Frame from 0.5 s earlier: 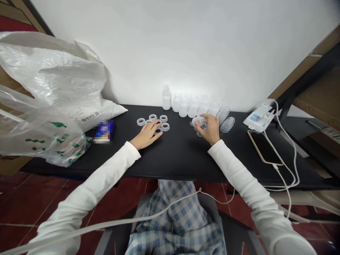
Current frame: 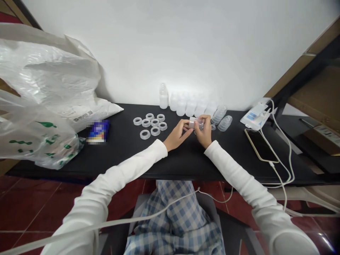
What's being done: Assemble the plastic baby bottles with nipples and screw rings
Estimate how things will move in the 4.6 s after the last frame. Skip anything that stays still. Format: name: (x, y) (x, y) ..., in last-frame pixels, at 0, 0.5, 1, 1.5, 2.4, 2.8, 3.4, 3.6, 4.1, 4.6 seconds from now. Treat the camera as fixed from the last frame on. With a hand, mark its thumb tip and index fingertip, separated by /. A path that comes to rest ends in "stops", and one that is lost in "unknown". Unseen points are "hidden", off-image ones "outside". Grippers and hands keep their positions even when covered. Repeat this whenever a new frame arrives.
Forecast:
translucent screw ring: (192, 123) (185, 127) (177, 126) (180, 124) (185, 121) (185, 124) (150, 119) (137, 126) hidden hidden
clear bottle nipple: (197, 124) (189, 127) (181, 125) (181, 124) (190, 122) (190, 125) (214, 123) (213, 133) hidden hidden
clear dome bottle cap: (200, 125) (192, 127) (184, 126) (227, 117) (233, 118) stops
left hand: (192, 129)/(192, 123) (186, 122)/(180, 129) (178, 117)/(172, 126) (178, 115)/(176, 124) (187, 124)/(183, 125) (186, 125)/(185, 119) (151, 114)/(150, 115) (140, 127)/(135, 121) (153, 128)/(150, 119) (166, 125)/(166, 116)
right hand: (194, 121)/(198, 119) (186, 123)/(193, 127) (182, 129)/(178, 127) (221, 107)/(227, 101) (191, 125)/(189, 118) (188, 127)/(188, 125) (211, 124)/(210, 119) (214, 134)/(212, 130) (182, 103)/(179, 96) (158, 90)/(160, 82)

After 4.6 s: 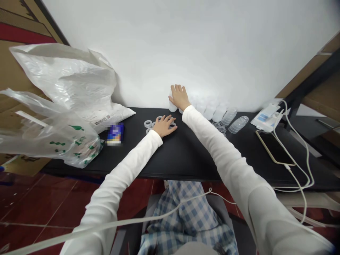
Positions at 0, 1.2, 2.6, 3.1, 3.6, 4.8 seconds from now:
frosted baby bottle body: (173, 106) (180, 120) (179, 109) stops
translucent screw ring: hidden (194, 120) (215, 113) (204, 120) (196, 124) (188, 123)
clear bottle nipple: hidden (198, 121) (219, 115) (209, 121) (201, 124) (192, 125)
clear dome bottle cap: hidden (201, 122) (221, 116) (211, 122) (204, 124) (195, 126)
left hand: (176, 127)/(175, 119) (173, 107)/(178, 117) (179, 117)/(177, 111) (191, 117)/(193, 119) (196, 123)/(191, 127) (189, 119)/(185, 124)
right hand: (168, 95)/(169, 87) (195, 123)/(196, 120) (211, 113)/(219, 104) (202, 118)/(207, 115) (196, 120)/(201, 123) (191, 131)/(189, 122)

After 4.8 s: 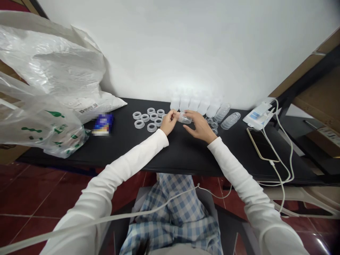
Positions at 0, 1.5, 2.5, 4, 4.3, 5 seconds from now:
translucent screw ring: (181, 117) (179, 121) (184, 119) (176, 123) hidden hidden
clear dome bottle cap: (187, 120) (235, 115) (233, 112) stops
left hand: (182, 112)/(178, 118) (178, 113)/(175, 120) (183, 116)/(182, 117) (179, 123)/(180, 118) (172, 121)/(172, 118) (175, 125)/(179, 121)
right hand: (184, 125)/(182, 115) (228, 114)/(236, 109) (187, 123)/(187, 119) (189, 125)/(184, 126) (185, 131)/(183, 135) (184, 131)/(183, 134)

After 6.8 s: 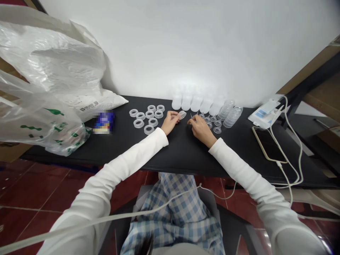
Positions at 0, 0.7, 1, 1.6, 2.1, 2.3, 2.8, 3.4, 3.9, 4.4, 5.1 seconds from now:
translucent screw ring: (182, 115) (187, 119) (188, 120) (179, 115) stops
clear bottle nipple: (192, 116) (189, 119) (190, 120) (180, 117) (181, 120) stops
left hand: (180, 114)/(176, 114) (184, 117)/(182, 116) (187, 119)/(183, 118) (181, 118)/(176, 115) (182, 118)/(177, 116) (182, 118)/(178, 117) (182, 116)/(179, 117) (181, 116)/(178, 117) (181, 120)/(177, 117) stops
right hand: (194, 124)/(188, 124) (190, 119)/(193, 118) (191, 118)/(193, 119) (182, 115)/(181, 115) (180, 116)/(182, 117) stops

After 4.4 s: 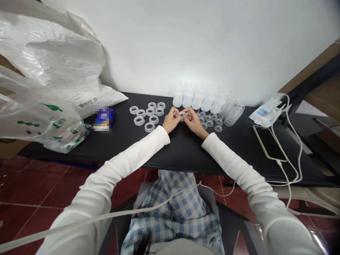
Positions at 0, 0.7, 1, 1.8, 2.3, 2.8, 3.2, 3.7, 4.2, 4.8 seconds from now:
frosted baby bottle body: (177, 98) (177, 98) (177, 98) (177, 98) (177, 98) (177, 96) (180, 107) (185, 113) (182, 115) (182, 115)
translucent screw ring: (182, 113) (181, 114) (182, 115) (184, 116) (180, 114) (192, 111) (191, 107) (196, 113) stops
clear bottle nipple: (182, 117) (182, 118) (182, 119) (184, 118) (181, 115) (194, 112) (196, 108) (197, 110) (199, 111) (198, 113)
left hand: (182, 117)/(178, 115) (181, 118)/(178, 115) (182, 116)/(178, 115) (183, 118)/(179, 114) (180, 114)/(175, 108) (181, 102)/(174, 93) (176, 113)/(177, 103) (183, 117)/(186, 108) (182, 112)/(183, 110) (179, 109)/(182, 111)
right hand: (179, 116)/(182, 114) (181, 114)/(183, 116) (182, 114)/(183, 116) (181, 114)/(184, 113) (182, 114)/(183, 111) (191, 111)/(194, 108) (193, 112)/(192, 107) (201, 112)/(195, 112) (199, 112)/(195, 112) (196, 113)/(193, 112)

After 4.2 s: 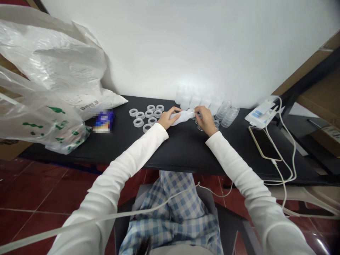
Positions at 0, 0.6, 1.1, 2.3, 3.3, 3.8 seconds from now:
frosted baby bottle body: (180, 117) (180, 117) (180, 117) (182, 114) (178, 109) (184, 115)
translucent screw ring: (192, 113) (191, 115) (190, 115) (190, 118) (187, 108) (194, 114)
clear bottle nipple: (196, 113) (195, 115) (195, 115) (195, 120) (191, 108) (198, 114)
clear dome bottle cap: (235, 110) (235, 110) (235, 110) (235, 110) (234, 108) (203, 115)
left hand: (180, 114)/(181, 112) (177, 111)/(180, 113) (177, 112)/(180, 112) (180, 115)/(184, 111) (179, 114)/(177, 106) (185, 120)/(185, 109)
right hand: (196, 114)/(193, 114) (194, 115)/(191, 114) (190, 120)/(190, 109) (188, 118)/(191, 119) (228, 105)/(233, 98) (198, 111)/(200, 109)

